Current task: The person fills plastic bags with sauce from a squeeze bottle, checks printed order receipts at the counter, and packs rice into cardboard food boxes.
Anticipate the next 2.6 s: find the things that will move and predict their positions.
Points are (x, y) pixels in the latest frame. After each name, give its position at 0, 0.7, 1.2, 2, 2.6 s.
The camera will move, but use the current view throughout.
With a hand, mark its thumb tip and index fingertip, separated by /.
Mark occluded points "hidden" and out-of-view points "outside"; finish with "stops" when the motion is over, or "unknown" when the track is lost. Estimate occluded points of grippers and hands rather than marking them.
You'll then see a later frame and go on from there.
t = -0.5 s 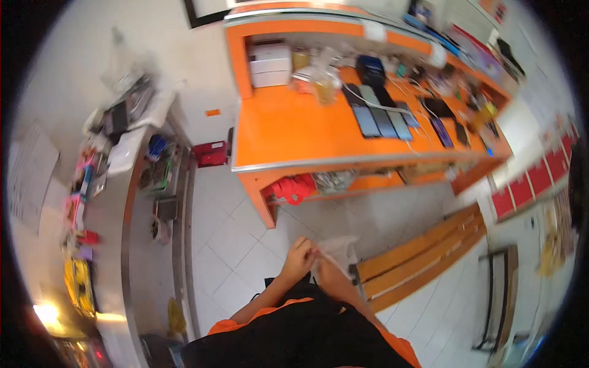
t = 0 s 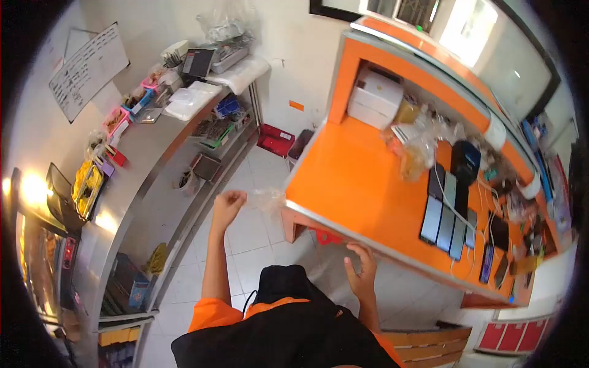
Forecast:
round translucent plastic container: hidden hidden (536, 272) (534, 280) (515, 343)
metal tool with blue end: (512, 296) (512, 296) (512, 296) (513, 293) (482, 334)
left hand: (245, 197)/(245, 196) (318, 131)/(318, 130) (358, 151)/(348, 139) (504, 268)/(507, 267) (485, 322)/(487, 322)
right hand: (346, 258)/(351, 246) (385, 225)/(389, 217) (458, 307)/(461, 307) (509, 295)/(518, 295) (479, 335)/(475, 342)

